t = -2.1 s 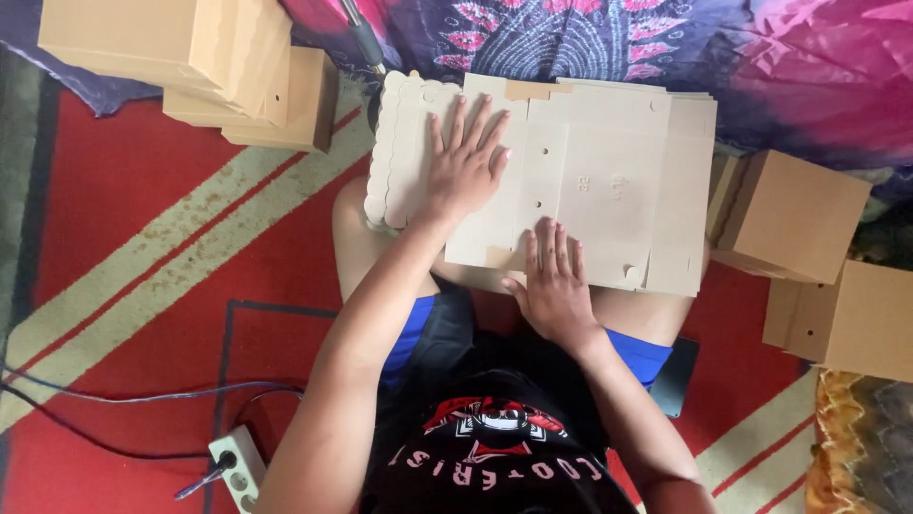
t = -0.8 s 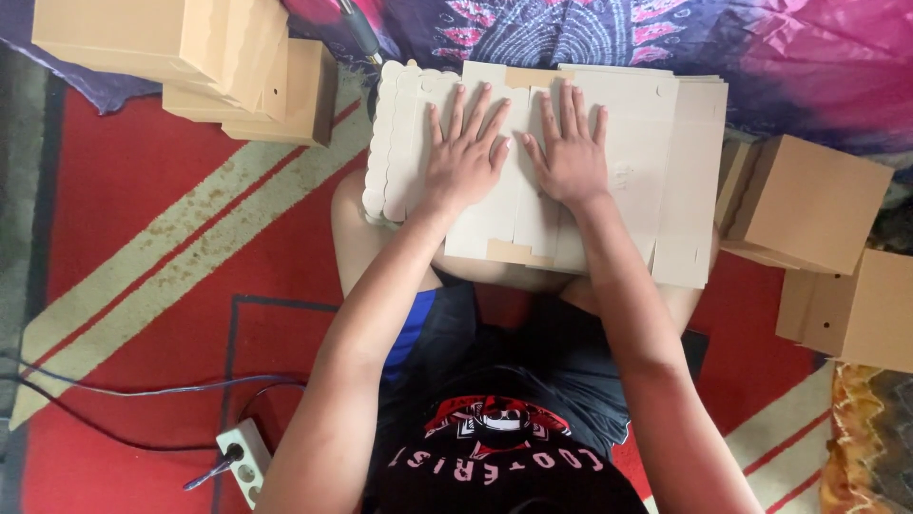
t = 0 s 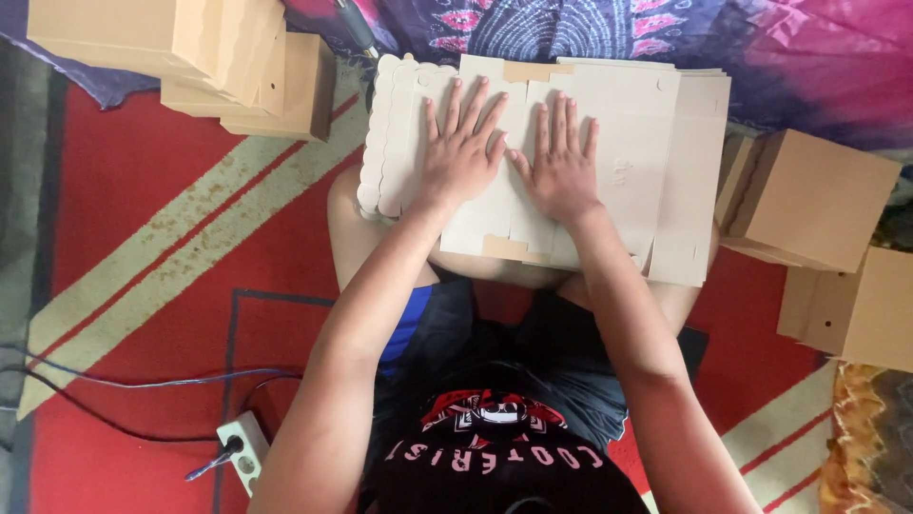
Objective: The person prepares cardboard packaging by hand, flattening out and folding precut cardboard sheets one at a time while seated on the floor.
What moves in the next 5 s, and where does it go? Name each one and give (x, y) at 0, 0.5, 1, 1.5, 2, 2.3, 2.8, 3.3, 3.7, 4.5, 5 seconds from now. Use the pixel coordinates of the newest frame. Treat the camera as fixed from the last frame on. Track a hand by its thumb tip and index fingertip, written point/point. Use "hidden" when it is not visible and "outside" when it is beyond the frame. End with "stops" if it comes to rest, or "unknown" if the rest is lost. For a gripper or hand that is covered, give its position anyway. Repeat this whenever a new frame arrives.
precut cardboard box sheet: (519, 160) (524, 156) (525, 156) (520, 160) (516, 160) (511, 164) (515, 173) (501, 173) (533, 181) (600, 176) (580, 182)
left hand: (506, 135)/(505, 91) (511, 134)/(509, 90) (513, 135)/(511, 90) (511, 136)/(509, 92) (508, 135)/(506, 92) (504, 139)/(504, 97) (505, 153)/(497, 104) (418, 118)/(368, 78) (473, 126)/(515, 114) (574, 258)/(565, 169) (468, 200)/(458, 155)
right hand: (510, 151)/(543, 101) (506, 215)/(539, 168) (516, 239)/(540, 195) (518, 136)/(553, 89) (513, 125)/(544, 76) (508, 151)/(540, 102) (505, 193)/(537, 142) (504, 190)/(535, 146) (554, 177)/(570, 139) (759, 230)/(738, 157) (782, 235)/(778, 170)

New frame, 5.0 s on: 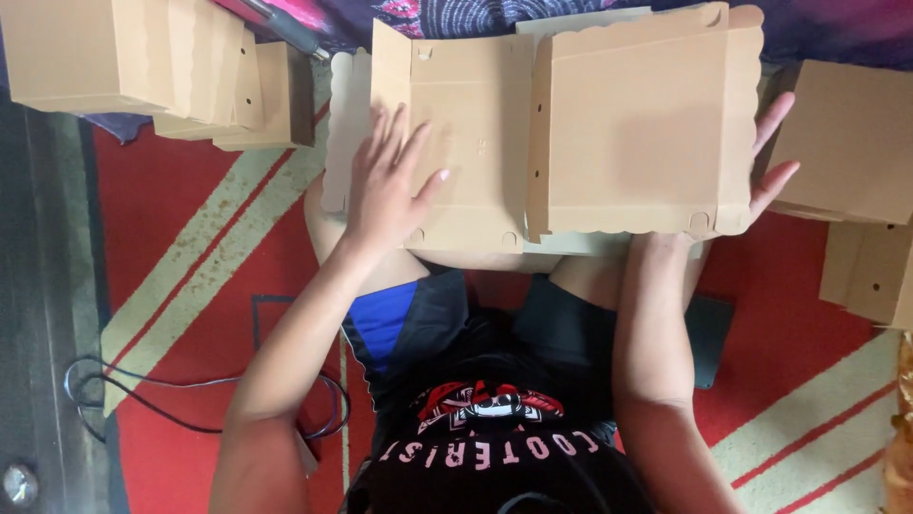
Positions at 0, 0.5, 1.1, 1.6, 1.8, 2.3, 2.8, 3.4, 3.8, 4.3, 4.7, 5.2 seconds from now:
precut cardboard box sheet: (556, 136) (554, 144) (553, 135) (543, 112) (542, 85) (580, 27) (590, 116) (509, 187) (492, 182) (428, 173) stops
left hand: (444, 170)/(428, 124) (427, 191)/(414, 149) (436, 215)/(451, 207) (424, 216)/(399, 175) (402, 214)/(354, 172) (428, 238)/(415, 210) (436, 271)/(425, 203) (365, 198)/(382, 209) (395, 192)/(391, 172) (342, 113)/(364, 115) (444, 131)/(423, 81) (471, 120)/(456, 63)
right hand: (798, 167)/(788, 90) (880, 197)/(899, 150) (505, 233)/(500, 192) (559, 159)/(550, 147) (583, 109)/(573, 93) (761, 53)/(746, 46) (909, 246)/(885, 165) (666, 185)/(672, 139) (600, 215)/(606, 193) (491, 290)/(477, 298) (551, 208)/(550, 176) (549, 165)/(564, 103)

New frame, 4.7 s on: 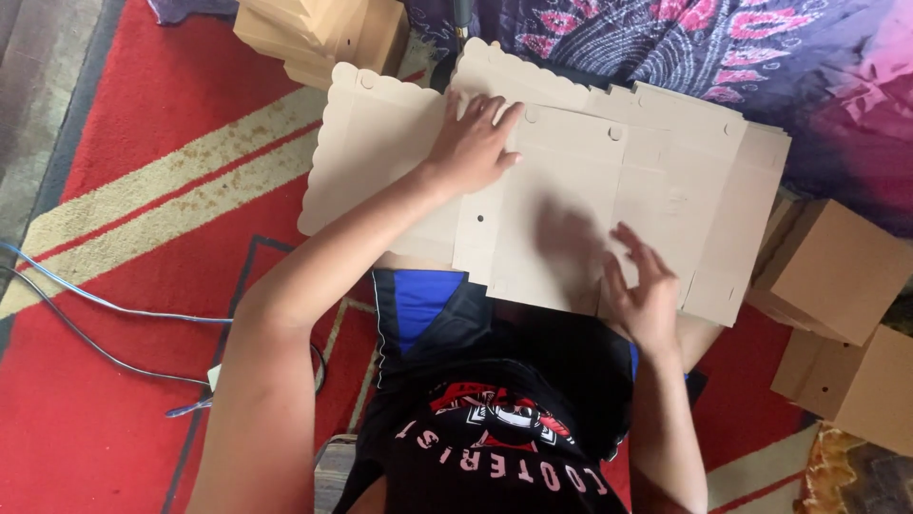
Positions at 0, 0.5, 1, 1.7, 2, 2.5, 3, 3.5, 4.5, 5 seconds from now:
left hand: (518, 157)/(519, 107) (541, 155)/(547, 103) (548, 154)/(560, 99) (551, 138)/(567, 95) (558, 119)/(567, 97) (551, 155)/(564, 91) (554, 159)/(556, 110) (552, 150)/(575, 91) (551, 118)/(567, 97) (584, 154)/(615, 124)
right hand: (607, 258)/(615, 231) (599, 219)/(628, 173) (624, 151)/(656, 111) (636, 144)/(660, 109) (638, 147)/(664, 113) (645, 150)/(662, 115) (646, 151)/(659, 115) (624, 139)/(653, 107) (660, 135)/(681, 110) (651, 133)/(673, 109)

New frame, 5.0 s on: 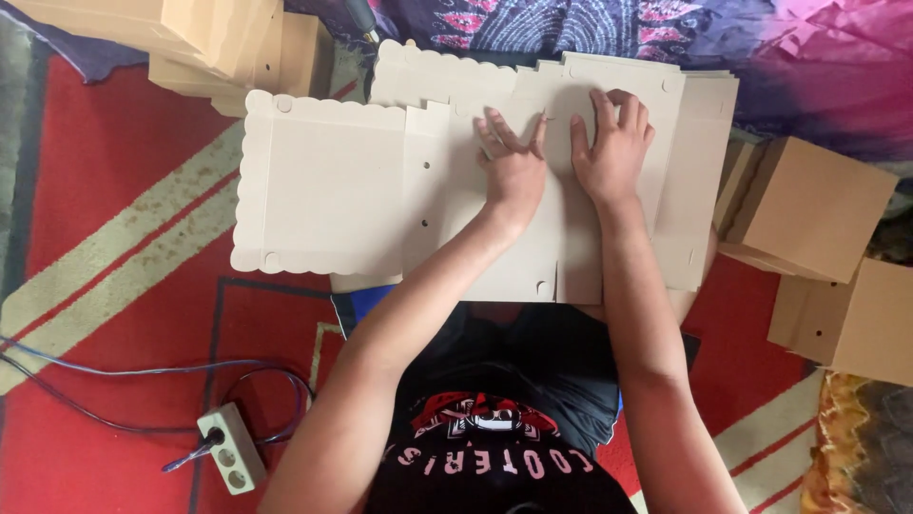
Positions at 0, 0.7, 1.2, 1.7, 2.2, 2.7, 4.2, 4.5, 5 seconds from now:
precut cardboard box sheet: (428, 194) (423, 184) (424, 182) (425, 181) (426, 182) (426, 182) (427, 173) stops
left hand: (523, 147)/(547, 112) (524, 149)/(557, 119) (528, 147)/(556, 119) (522, 154)/(550, 117) (520, 158)/(547, 116) (518, 158)/(545, 115) (557, 157)/(569, 123) (557, 155)/(567, 125) (557, 154)/(565, 130)
right hand: (576, 118)/(593, 90) (600, 115)/(591, 111) (566, 142)/(573, 132) (578, 138)/(613, 118) (587, 139)/(625, 115) (604, 138)/(643, 116) (575, 139)/(570, 136) (587, 137)/(582, 133) (598, 134)/(608, 154)

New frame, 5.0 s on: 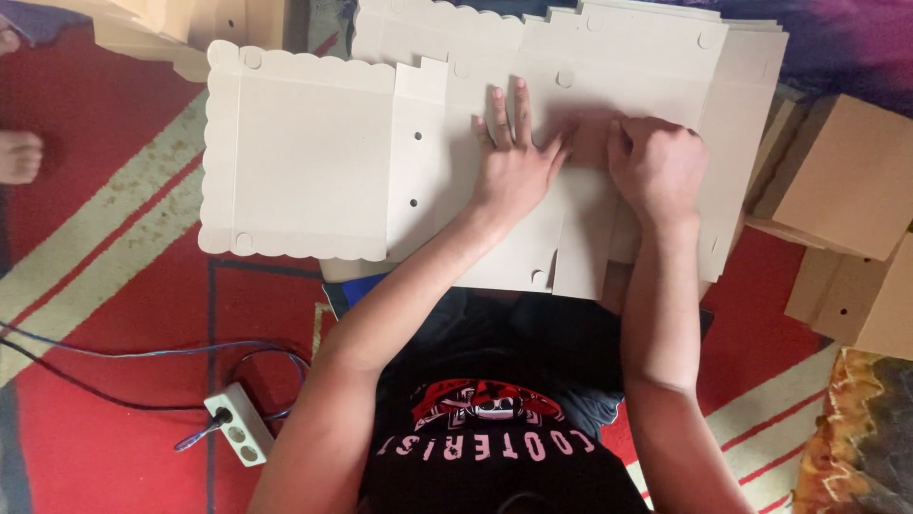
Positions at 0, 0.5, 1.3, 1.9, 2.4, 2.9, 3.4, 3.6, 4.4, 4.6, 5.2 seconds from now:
precut cardboard box sheet: (419, 170) (425, 171) (438, 171) (434, 173) (434, 169) (433, 160) (430, 156) (428, 153) (424, 152) (409, 168) (407, 180)
left hand: (570, 148)/(579, 120) (563, 146)/(594, 115) (584, 154)/(593, 119) (580, 149)/(590, 112) (582, 147)/(592, 104) (580, 140)/(591, 96) (576, 135)/(584, 91) (576, 133)/(585, 88) (573, 129)/(579, 84) (546, 117)/(543, 74) (494, 89)/(476, 47)
right hand: (618, 126)/(630, 150) (602, 129)/(606, 148) (627, 180)/(653, 173) (631, 124)/(639, 139) (617, 135)/(650, 159) (622, 215)/(642, 175) (615, 283)/(598, 228) (605, 240)/(620, 197) (576, 230)/(618, 163) (592, 225)/(630, 162) (568, 217)/(606, 163)

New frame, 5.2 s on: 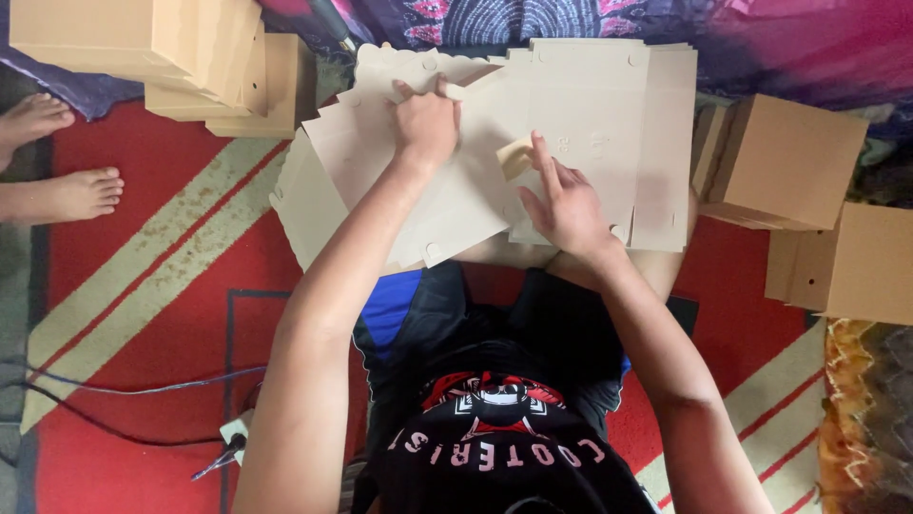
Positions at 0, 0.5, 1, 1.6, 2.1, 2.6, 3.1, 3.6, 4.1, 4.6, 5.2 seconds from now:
precut cardboard box sheet: (388, 178) (375, 175) stops
left hand: (455, 105)/(439, 75) (475, 164)/(483, 130) (492, 156)/(506, 142) (506, 144)/(481, 84) (502, 143)/(480, 86) (500, 144)/(480, 85) (502, 144)/(482, 85) (505, 140)/(483, 81) (503, 140)/(482, 81) (505, 138)/(481, 81) (502, 146)/(482, 85)
right hand: (522, 191)/(540, 137) (520, 161)/(513, 126) (510, 141)/(528, 91) (527, 134)/(541, 85) (505, 137)/(538, 86) (513, 137)/(538, 90) (529, 127)/(539, 92) (533, 119)/(540, 88) (513, 136)/(537, 90) (528, 124)/(540, 87) (528, 129)/(542, 92)

